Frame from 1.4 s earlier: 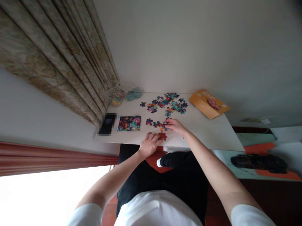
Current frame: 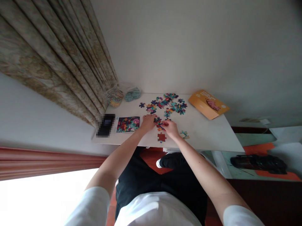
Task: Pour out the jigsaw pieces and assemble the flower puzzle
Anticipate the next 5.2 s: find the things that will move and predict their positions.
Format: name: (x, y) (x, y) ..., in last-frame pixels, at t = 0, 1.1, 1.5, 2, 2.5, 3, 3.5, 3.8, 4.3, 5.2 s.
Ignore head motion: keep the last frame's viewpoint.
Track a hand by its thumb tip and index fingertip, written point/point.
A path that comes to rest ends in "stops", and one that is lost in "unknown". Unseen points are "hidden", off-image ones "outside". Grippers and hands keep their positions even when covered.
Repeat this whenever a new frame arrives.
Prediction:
left hand: (156, 122)/(157, 118) (155, 120)/(158, 120) (154, 120)/(158, 121) (157, 121)/(159, 121) (159, 124)/(161, 122) (155, 124)/(159, 121) (155, 125)/(159, 123) (155, 125)/(159, 123) (155, 125)/(159, 123) (164, 136)/(164, 129)
right hand: (160, 125)/(160, 124) (160, 127)/(162, 127) (162, 127)/(165, 128) (164, 128)/(166, 126) (164, 132)/(164, 126) (166, 132)/(165, 127) (166, 133)/(165, 127) (166, 133)/(166, 127) (166, 133)/(165, 127) (178, 120)/(178, 121)

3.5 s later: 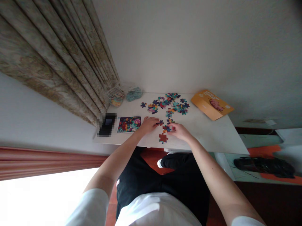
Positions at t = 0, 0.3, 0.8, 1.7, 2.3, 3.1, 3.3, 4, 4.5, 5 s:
orange and yellow jigsaw piece: (170, 111) (170, 111) (170, 111) (170, 111) (172, 109) (174, 106) (176, 110) (164, 131) (158, 128) (160, 130)
left hand: (157, 125)/(161, 122) (157, 124)/(161, 123) (157, 125)/(161, 123) (165, 137)/(166, 130) (164, 136)/(164, 132) (163, 134)/(163, 132) (154, 130)/(160, 128) (160, 130)/(162, 126) (155, 129)/(158, 126) (157, 132)/(161, 130)
right hand: (168, 133)/(167, 127) (167, 133)/(167, 127) (168, 134)/(167, 127) (180, 120)/(180, 121) (167, 112)/(172, 107) (171, 106)/(172, 104) (173, 109)/(173, 108) (167, 129)/(166, 129) (168, 133)/(165, 125) (167, 132)/(164, 128)

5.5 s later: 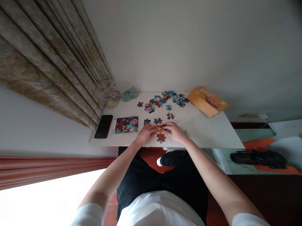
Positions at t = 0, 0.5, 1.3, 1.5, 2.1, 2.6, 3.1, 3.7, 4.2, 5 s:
orange and yellow jigsaw piece: (159, 129) (157, 129) (155, 130) (158, 129) (165, 136) (160, 136) (169, 135) stops
left hand: (156, 132)/(159, 132) (155, 132)/(158, 130) (152, 132)/(153, 127) (154, 130)/(157, 126) (163, 143)/(163, 130) (158, 135)/(160, 132) (162, 141)/(163, 134) (157, 139)/(159, 133) stops
right hand: (164, 131)/(160, 129) (167, 129)/(163, 127) (163, 130)/(162, 127) (159, 129)/(158, 126) (167, 133)/(167, 133) (162, 136)/(160, 133) (170, 134)/(169, 130) (168, 134)/(167, 132) (168, 136)/(167, 132) (169, 141)/(168, 132)

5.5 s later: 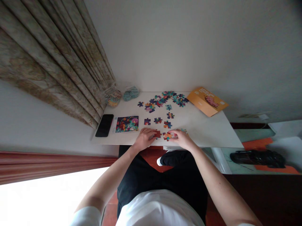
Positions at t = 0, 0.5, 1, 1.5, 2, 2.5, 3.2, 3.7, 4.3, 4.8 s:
left hand: (156, 137)/(158, 134) (155, 137)/(157, 134) (166, 149)/(170, 143) (166, 147)/(170, 141) (166, 147)/(170, 141) (169, 145)/(170, 142) (171, 148)/(172, 140) (168, 148)/(172, 139) (167, 147)/(171, 139) (157, 139)/(158, 130)
right hand: (170, 140)/(168, 133) (170, 133)/(169, 128) (166, 127)/(165, 121) (167, 128)/(166, 123) (168, 126)/(165, 121) (168, 126)/(165, 122) (167, 125)/(166, 123) (165, 127)/(163, 126) (165, 128)/(163, 126) (169, 137)/(167, 132)

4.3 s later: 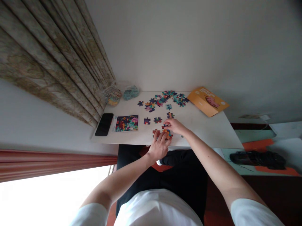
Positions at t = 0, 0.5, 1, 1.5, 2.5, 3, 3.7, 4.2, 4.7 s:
left hand: (167, 147)/(171, 139) (157, 139)/(158, 130) (155, 138)/(157, 133) (156, 140)/(158, 135) (158, 140)/(163, 137) (159, 141)/(164, 137) (158, 122)/(160, 117) (156, 120)/(159, 119) (156, 119)/(160, 120)
right hand: (164, 128)/(163, 126) (169, 137)/(166, 132) (167, 137)/(165, 131) (167, 137)/(165, 132) (167, 137)/(165, 132) (167, 137)/(165, 132) (167, 138)/(164, 135) stops

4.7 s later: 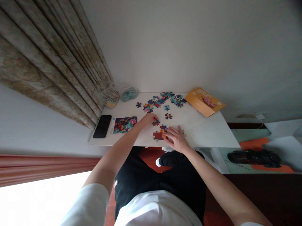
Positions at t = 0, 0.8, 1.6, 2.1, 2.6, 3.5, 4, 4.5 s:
pale mint jigsaw piece: (184, 132) (184, 132) (181, 123) (182, 123) (181, 125) (182, 123) stops
green and yellow jigsaw piece: (146, 109) (146, 109) hidden hidden (152, 121) (157, 125) (158, 129) (158, 131)
left hand: (154, 120)/(158, 121) (157, 124)/(159, 122) (152, 107)/(148, 103) (152, 110)/(153, 102) (152, 124)/(153, 117) (156, 124)/(153, 122) (156, 133)/(160, 125) (156, 133)/(160, 127)
right hand: (165, 139)/(163, 135) (165, 139)/(162, 135) (180, 125)/(180, 121) (180, 123)/(181, 120) (176, 125)/(177, 123) (162, 130)/(162, 127) stops

